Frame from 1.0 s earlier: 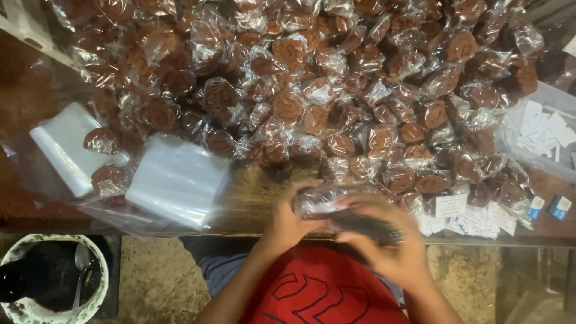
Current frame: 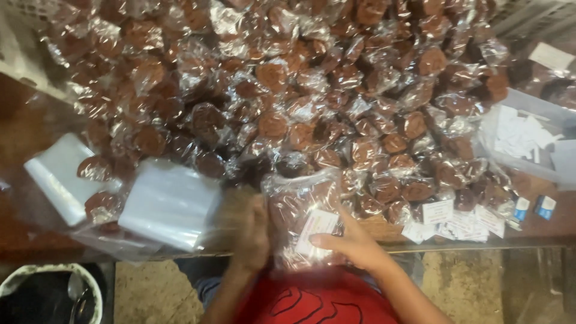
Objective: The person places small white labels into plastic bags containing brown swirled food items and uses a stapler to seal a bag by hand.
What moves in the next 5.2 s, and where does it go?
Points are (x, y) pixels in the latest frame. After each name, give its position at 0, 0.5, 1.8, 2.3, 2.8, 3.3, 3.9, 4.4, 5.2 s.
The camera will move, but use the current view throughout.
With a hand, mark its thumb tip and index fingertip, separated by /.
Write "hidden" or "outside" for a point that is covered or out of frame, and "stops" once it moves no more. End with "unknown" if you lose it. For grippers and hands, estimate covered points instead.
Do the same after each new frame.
clear plastic bag: hidden (173, 196) (276, 248) (296, 237) (290, 240) (291, 242) (287, 241) (281, 237) (273, 248)
wrapped brown swirl cake: hidden hidden hidden hidden (319, 136) (300, 128) (303, 123) (299, 182) (269, 209)
left hand: (257, 203)/(280, 200) (205, 205)/(204, 199) (264, 212)/(264, 191) (258, 194)/(265, 190) (271, 203)/(262, 210) (272, 203)/(264, 211) (262, 200)/(261, 196) (252, 213)/(242, 217) (281, 226)/(279, 194)
right hand: (312, 238)/(335, 198) outside (326, 124)/(319, 113) (320, 146)/(326, 127) (324, 147)/(319, 136) (304, 133)/(306, 117) (301, 124)/(302, 96) (288, 186)/(283, 169) (276, 220)/(270, 212)

